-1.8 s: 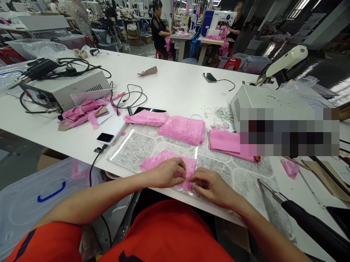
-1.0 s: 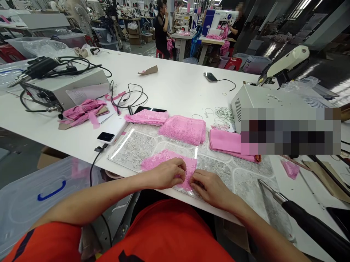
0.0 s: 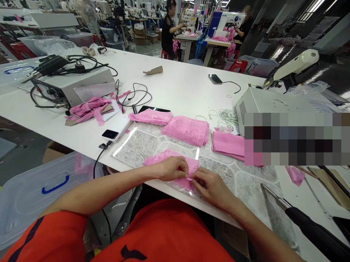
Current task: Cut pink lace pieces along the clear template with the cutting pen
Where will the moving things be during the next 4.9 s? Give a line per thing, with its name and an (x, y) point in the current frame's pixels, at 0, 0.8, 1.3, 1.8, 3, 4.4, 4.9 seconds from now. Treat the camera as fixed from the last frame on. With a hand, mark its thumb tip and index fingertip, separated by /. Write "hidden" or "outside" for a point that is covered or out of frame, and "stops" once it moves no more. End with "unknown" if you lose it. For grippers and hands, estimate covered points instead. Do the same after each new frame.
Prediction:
pink lace piece: (173, 159) (179, 160) (175, 162) (176, 161) (226, 180) stops
black cutting pen: (312, 227) (312, 227) (312, 227) (312, 227) outside outside outside
left hand: (184, 176)/(183, 179) (169, 173)/(174, 166) (156, 170)/(160, 164) (156, 156)/(155, 159) (235, 194)/(247, 196) (236, 196)/(244, 195) (235, 197)/(244, 195)
right hand: (192, 181)/(192, 184) (195, 166)/(195, 171) (195, 159)/(196, 163) (199, 154)/(200, 158) (319, 234)/(349, 234) outside outside

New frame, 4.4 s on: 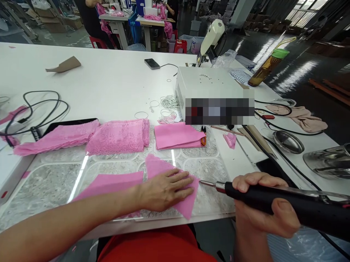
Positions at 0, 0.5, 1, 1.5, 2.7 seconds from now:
pink lace piece: (174, 186) (174, 186) (174, 185) (175, 189) (102, 208)
black cutting pen: (279, 202) (279, 202) (278, 200) (278, 194) (205, 229)
left hand: (183, 199)/(192, 190) (183, 199)/(192, 190) (183, 198)/(193, 190) (165, 164)/(171, 165) (64, 224)/(77, 226)
right hand: (273, 195)/(263, 185) (271, 195)/(260, 185) (267, 191)/(260, 183) (281, 187)/(273, 177) (132, 216)/(121, 226)

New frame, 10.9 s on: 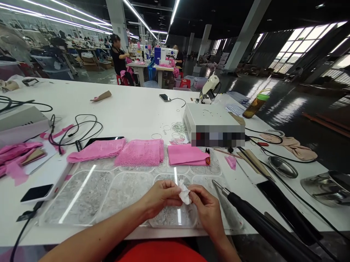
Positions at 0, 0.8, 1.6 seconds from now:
crumpled white tissue: (184, 194) (192, 189) (182, 189)
left hand: (185, 189)/(177, 192) (189, 182)/(180, 183) (187, 196)/(184, 184)
right hand: (191, 191)/(188, 192) (200, 187)/(194, 190) (184, 196)/(179, 192)

